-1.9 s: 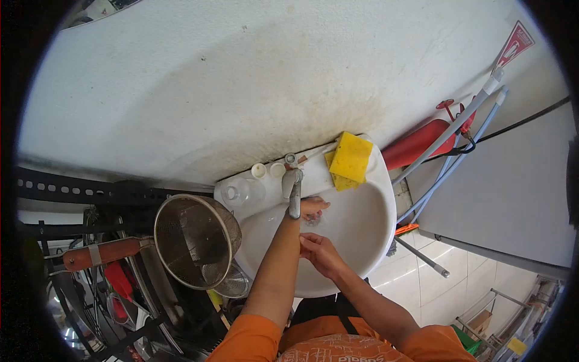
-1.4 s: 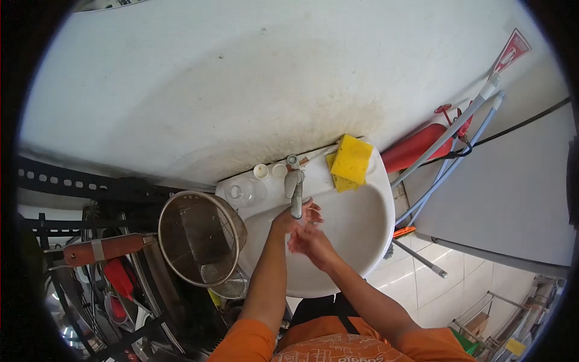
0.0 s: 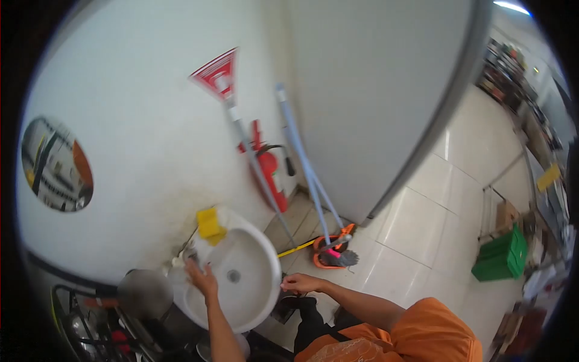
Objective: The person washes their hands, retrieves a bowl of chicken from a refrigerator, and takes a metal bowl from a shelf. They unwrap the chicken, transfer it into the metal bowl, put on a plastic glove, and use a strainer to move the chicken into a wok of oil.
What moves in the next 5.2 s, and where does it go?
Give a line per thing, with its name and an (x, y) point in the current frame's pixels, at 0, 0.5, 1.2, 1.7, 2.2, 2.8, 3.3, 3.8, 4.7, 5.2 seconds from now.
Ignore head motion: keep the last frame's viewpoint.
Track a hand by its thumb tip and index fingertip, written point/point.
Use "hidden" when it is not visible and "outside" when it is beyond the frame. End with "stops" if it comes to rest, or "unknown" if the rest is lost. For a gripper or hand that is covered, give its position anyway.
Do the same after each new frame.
glass refrigerator door: hidden (454, 77) (454, 77) (455, 52) (458, 54) (491, 68) (477, 63) (476, 64) (486, 72) (486, 72)
plastic-wrapped bowl of raw chicken: hidden hidden hidden hidden hidden (435, 40) (433, 37) (422, 36) (480, 89) (490, 107)
left hand: (206, 266)/(192, 259) (335, 283)/(333, 290) (370, 263)/(369, 264) (392, 219)/(388, 220) (404, 206)/(400, 210) (445, 167)/(442, 166) (439, 52)/(435, 43) (427, 44)/(417, 35) (478, 107)/(478, 101) (500, 120)/(494, 106)
right hand: (282, 285)/(287, 291) (420, 315)/(420, 315) (438, 263)/(446, 243) (460, 124)/(457, 112) (481, 131)/(471, 127) (517, 136)/(512, 126) (508, 129)/(508, 123) (510, 126)/(507, 122) (486, 100)/(470, 101) (491, 115)/(479, 114)

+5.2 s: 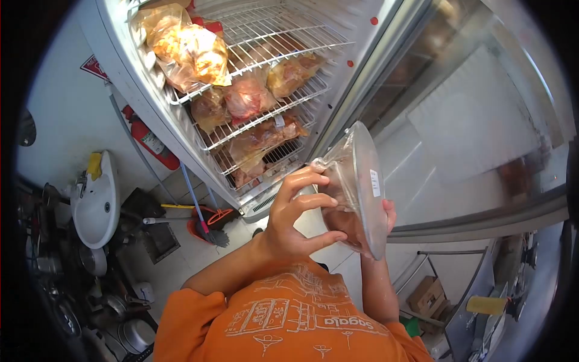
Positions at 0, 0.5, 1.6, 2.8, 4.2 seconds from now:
plastic-wrapped bowl of raw chicken: (356, 191) (356, 193) (357, 196) (328, 203) (321, 191)
left hand: (342, 236)/(332, 201) (320, 211)/(313, 197) (302, 208)/(302, 193) (290, 233)/(293, 229) (297, 242)/(297, 236)
right hand: (385, 200)/(357, 183) (393, 210)/(370, 186) (386, 228)/(374, 208) (358, 217)/(347, 207) (363, 205)/(352, 191)

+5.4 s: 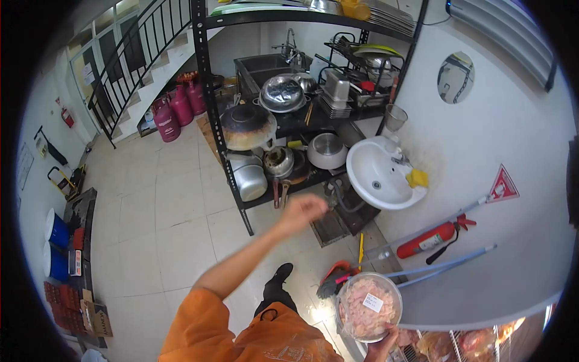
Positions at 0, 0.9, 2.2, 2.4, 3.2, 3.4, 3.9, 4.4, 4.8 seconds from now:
plastic-wrapped bowl of raw chicken: (369, 307) (366, 239) outside outside outside hidden hidden hidden hidden
shallow metal bowl: (281, 92) (284, 88) outside outside hidden hidden hidden hidden hidden
left hand: (323, 209)/(326, 206) (275, 78)/(275, 86) outside/(389, 355) outside unknown
right hand: (388, 327)/(386, 311) (376, 251)/(379, 250) outside outside outside unknown

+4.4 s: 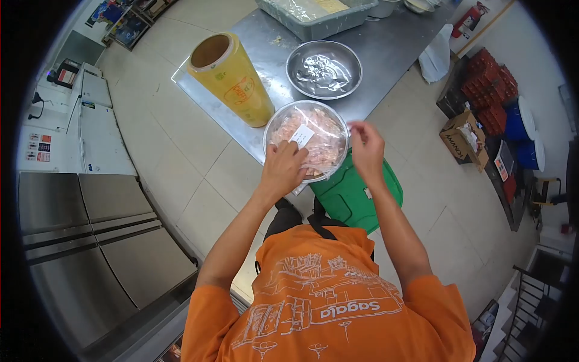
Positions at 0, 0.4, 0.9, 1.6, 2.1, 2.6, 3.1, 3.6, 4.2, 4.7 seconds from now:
plastic-wrapped bowl of raw chicken: (306, 141) (304, 132) (303, 123) (300, 130) (305, 136) (303, 76) (305, 82) (308, 93) stops
handful of raw chicken pieces: hidden hidden hidden hidden (324, 145) (328, 70) (338, 54) (338, 72) (334, 77) (334, 77)
left hand: (304, 171)/(305, 157) (303, 160)/(304, 155) (308, 150)/(310, 146) (273, 147)/(274, 154) (287, 166)/(300, 156) (304, 100)/(305, 95) (309, 112)/(302, 105) (314, 124)/(294, 115) (315, 123)/(292, 114) (312, 125)/(290, 116)
right hand: (354, 134)/(349, 125) (314, 178)/(307, 165) (303, 162)/(308, 161) (305, 152)/(295, 144) (328, 132)/(306, 129) (334, 58)/(316, 52) (334, 41)/(327, 37) (352, 52)/(342, 46) (339, 76)/(337, 73) (329, 90)/(330, 89)

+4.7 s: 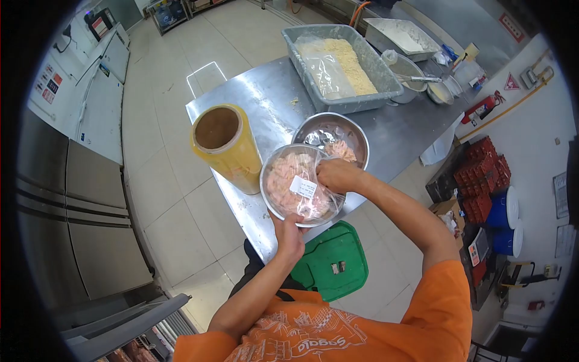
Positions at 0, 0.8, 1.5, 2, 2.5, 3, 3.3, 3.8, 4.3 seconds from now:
plastic-wrapped bowl of raw chicken: (302, 186) (296, 206) (289, 214) stops
handful of raw chicken pieces: hidden (343, 148) (341, 140) (331, 154) stops
left hand: (300, 219)/(281, 199) (289, 238)/(279, 220) (278, 244)/(272, 227) (275, 242)/(272, 227) (276, 244)/(268, 225) (276, 243)/(268, 225) (275, 243)/(270, 225) (275, 243)/(270, 223) (276, 244)/(266, 222)
right hand: (326, 182)/(327, 180) (352, 146)/(348, 133) (349, 133)/(349, 114) (353, 144)/(350, 131) (318, 220)/(318, 218) (314, 220)/(316, 217) (341, 171)/(341, 167) (338, 177)/(329, 165) (313, 216)/(312, 212)

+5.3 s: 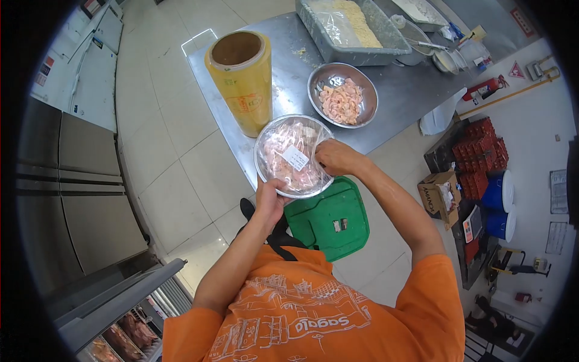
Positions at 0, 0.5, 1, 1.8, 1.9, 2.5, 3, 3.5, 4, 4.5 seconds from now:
plastic-wrapped bowl of raw chicken: (295, 157) (297, 156) (298, 156) (297, 155) (297, 156) (296, 155) (298, 155) (307, 157) (303, 162) (301, 181)
small clump of raw chicken: hidden (351, 132) (342, 112) stops
left hand: (283, 185)/(273, 166) (282, 183)/(280, 169) (283, 185)/(272, 165) (284, 184)/(270, 165) (284, 184)/(270, 164) (284, 184)/(272, 165) (284, 183)/(273, 165) (291, 184)/(279, 162) (281, 187)/(281, 171) (263, 211)/(269, 188)
right hand: (324, 166)/(324, 163) (357, 124)/(355, 124) (341, 116)/(338, 110) (338, 142)/(339, 146) (340, 144)/(341, 146) (334, 147)/(331, 151) (339, 149)/(337, 143) (354, 150)/(356, 146) (335, 167)/(342, 161) (375, 179)/(369, 177)

